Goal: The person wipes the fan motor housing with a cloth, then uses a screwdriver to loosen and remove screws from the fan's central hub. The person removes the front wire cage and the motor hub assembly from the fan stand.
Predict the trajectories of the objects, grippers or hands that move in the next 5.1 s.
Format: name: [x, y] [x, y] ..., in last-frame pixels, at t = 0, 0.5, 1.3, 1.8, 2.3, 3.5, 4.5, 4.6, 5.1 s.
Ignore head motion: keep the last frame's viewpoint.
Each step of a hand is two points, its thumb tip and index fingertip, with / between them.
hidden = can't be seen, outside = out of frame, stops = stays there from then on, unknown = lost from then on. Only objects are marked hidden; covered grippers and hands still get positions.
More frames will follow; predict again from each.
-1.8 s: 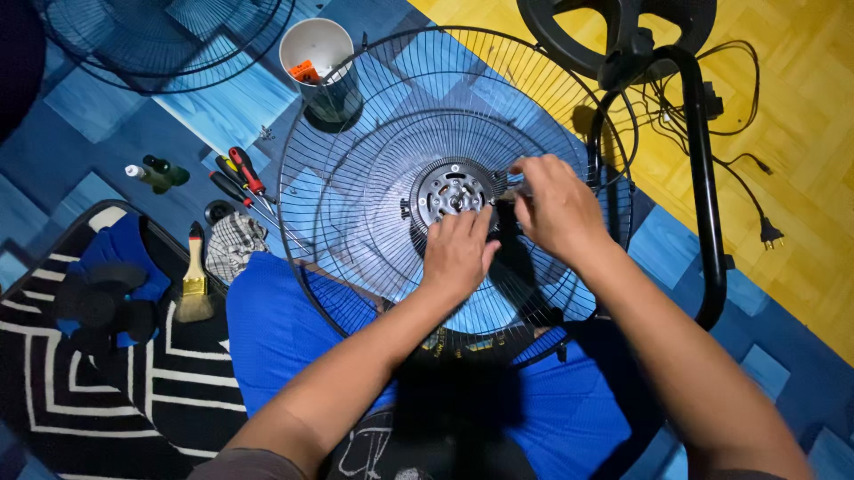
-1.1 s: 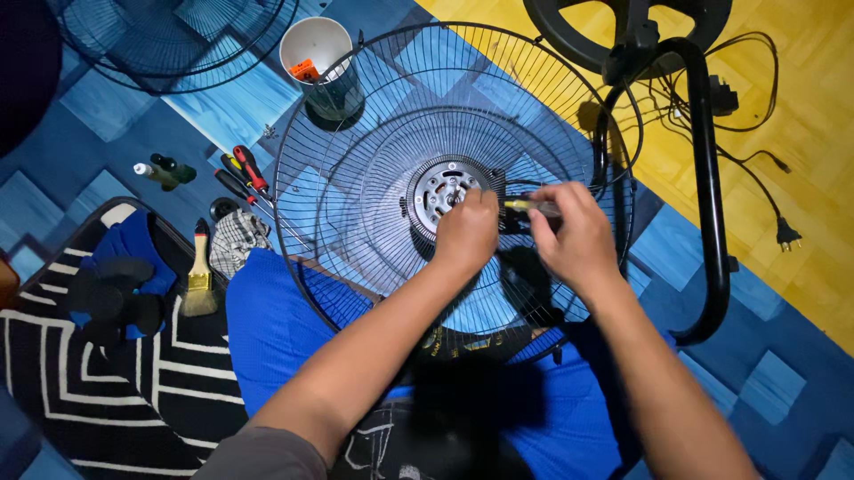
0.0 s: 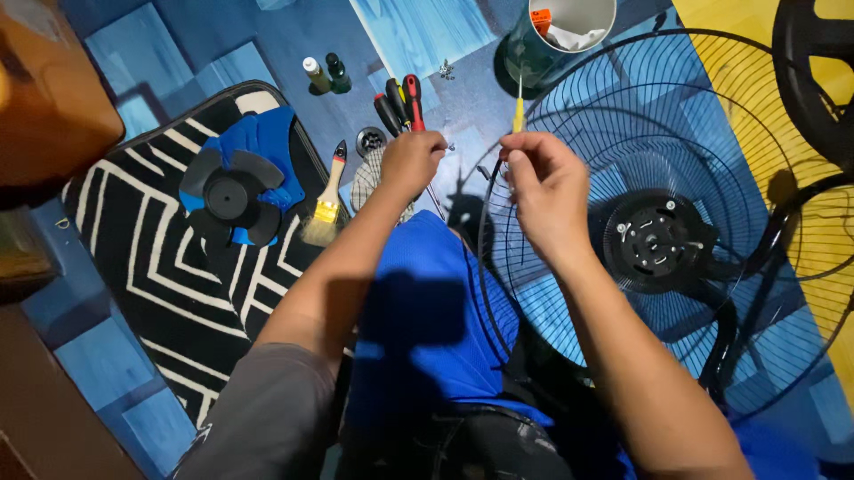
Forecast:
small yellow screwdriver: [518, 117] [509, 121] [694, 273] [700, 253] [679, 238] [691, 212] [660, 225] stops
small silver screw: [442, 148] [451, 156] [479, 166] hidden hidden hidden hidden hidden hidden
left hand: [443, 153]/[442, 147] [441, 157]/[443, 157] [590, 269]/[592, 242] [599, 297]/[614, 216] [603, 308]/[619, 216] stops
right hand: [513, 155]/[505, 145] [504, 154]/[518, 139] [706, 291]/[711, 280] [732, 256]/[716, 253] [705, 236]/[690, 237] [666, 209]/[698, 213] [664, 209]/[701, 225] [663, 209]/[699, 222] [666, 220]/[696, 212]

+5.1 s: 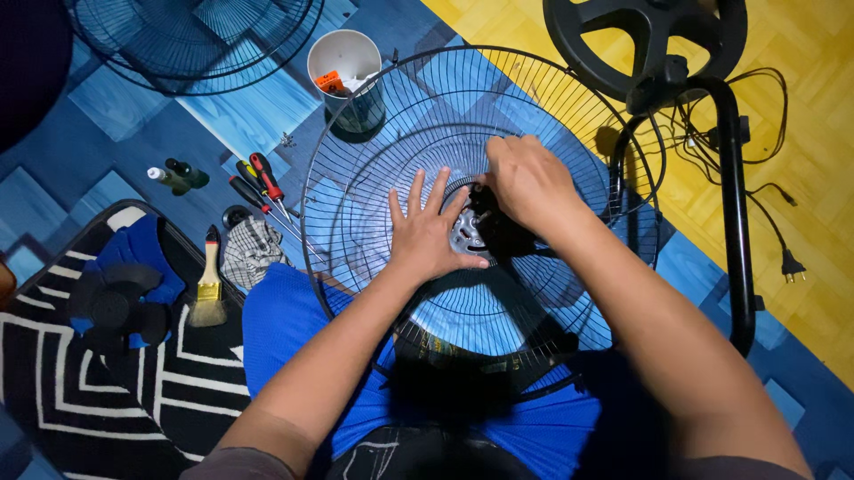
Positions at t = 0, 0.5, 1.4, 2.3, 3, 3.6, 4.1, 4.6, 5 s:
small yellow screwdriver: [482, 181] [487, 173] [498, 158] [489, 176] [489, 177] [484, 181] [483, 177] stops
left hand: [484, 272]/[463, 190] [470, 194]/[469, 153] [475, 220]/[465, 190] [485, 263]/[467, 212] stops
right hand: [483, 179]/[500, 164] [480, 188]/[489, 170] [488, 161]/[507, 156] [482, 169]/[510, 162] stops

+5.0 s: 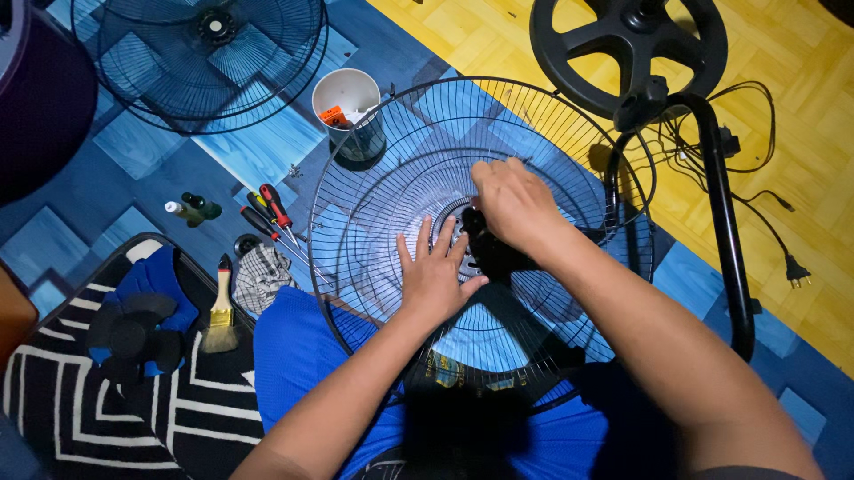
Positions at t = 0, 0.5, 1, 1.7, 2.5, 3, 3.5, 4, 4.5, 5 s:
right hand: [475, 200]/[485, 184] [466, 194]/[499, 183] [472, 200]/[485, 186] [479, 208]/[482, 195] [484, 198]/[503, 193] [482, 196]/[511, 191] [487, 204]/[494, 185] [482, 206]/[483, 190] [483, 202]/[491, 188] [484, 203]/[499, 185]

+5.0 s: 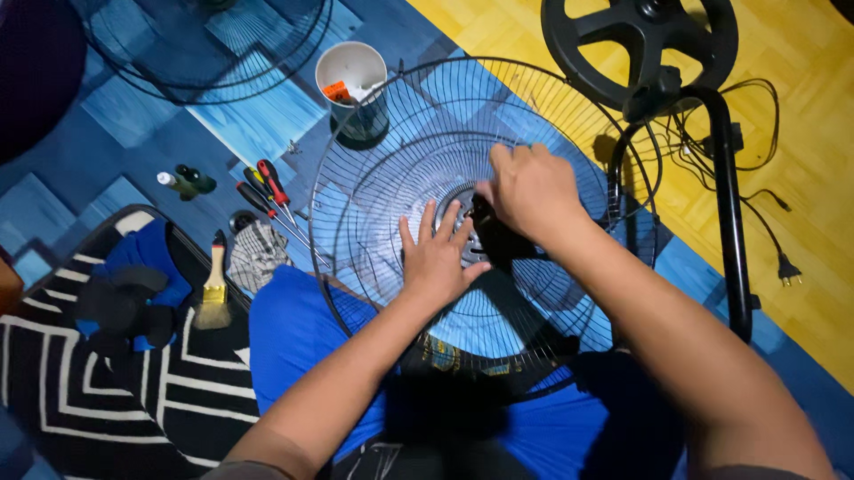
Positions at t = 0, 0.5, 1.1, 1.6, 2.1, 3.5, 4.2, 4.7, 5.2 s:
small yellow screwdriver: [484, 191] [489, 186] [492, 188] [496, 184] [502, 181] [470, 223] [402, 189] [390, 188] [389, 191]
small silver screw: hidden hidden [478, 196] [486, 195] [489, 189] [422, 194] [340, 193] [305, 192] [305, 202]
left hand: [487, 270]/[468, 220] [489, 272]/[469, 222] [491, 272]/[470, 220] [480, 258]/[471, 220] [483, 205]/[485, 186] [415, 197]/[422, 189] [298, 183]/[296, 173] [326, 201]/[322, 193] [319, 185]/[316, 178]
right hand: [487, 190]/[502, 172] [487, 180]/[497, 169] [494, 188]/[489, 155] [496, 179]/[499, 156] [501, 185]/[504, 156] [480, 243]/[470, 223] [410, 209]/[405, 201] [397, 207]/[397, 197] [395, 208]/[395, 198]

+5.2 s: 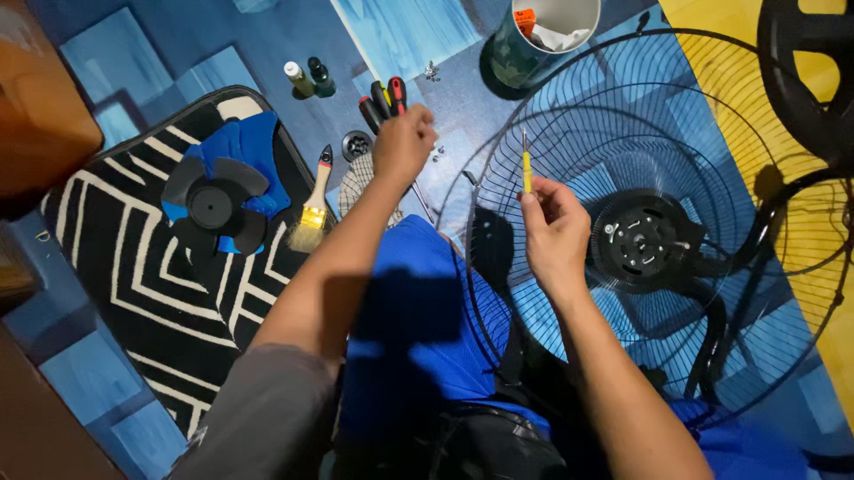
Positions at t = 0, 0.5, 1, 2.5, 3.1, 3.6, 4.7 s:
small yellow screwdriver: [527, 172] [600, 252] [638, 279] [631, 239] [631, 224] [629, 233] [616, 224]
small silver screw: [608, 228] [608, 228] [608, 228] [604, 239] [594, 241] [596, 239] [590, 235]
left hand: [430, 129]/[429, 119] [558, 246]/[556, 221] [571, 320]/[587, 256] [573, 318]/[582, 254] [574, 319]/[584, 254] [570, 318]/[584, 255] [572, 314]/[575, 258]
right hand: [528, 195]/[529, 182] [606, 274]/[609, 262] [643, 283]/[645, 277] [630, 238]/[662, 230] [621, 230]/[653, 229] [622, 237]/[665, 220] [621, 227]/[643, 220]

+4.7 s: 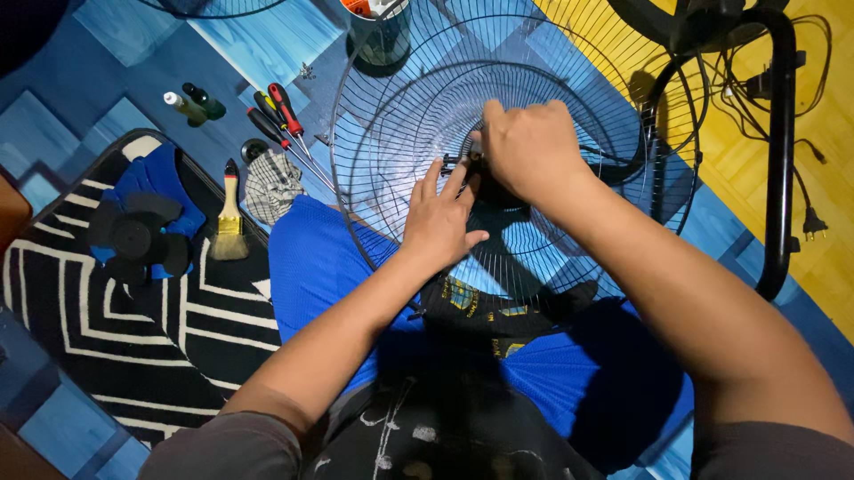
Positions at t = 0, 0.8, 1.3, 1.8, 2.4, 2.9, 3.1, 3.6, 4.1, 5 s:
small yellow screwdriver: [478, 141] [472, 147] [475, 143] [479, 141] [496, 125] [495, 131] [499, 132] [484, 141] [478, 147] [485, 136]
left hand: [483, 239]/[469, 188] [470, 188]/[466, 152] [470, 188]/[465, 150] [474, 172]/[475, 135] [486, 143]/[501, 106] [477, 177]/[477, 128] [479, 186]/[477, 134] [476, 185]/[479, 139] [479, 184]/[479, 141] [474, 166]/[484, 147]
right hand: [481, 142]/[498, 130] [483, 144]/[484, 132] [489, 146]/[486, 132] [480, 135]/[497, 125] [484, 134]/[507, 121] [491, 139]/[513, 119] [491, 141]/[505, 121] [488, 148]/[492, 134] [486, 149]/[486, 135] [482, 151]/[496, 128]

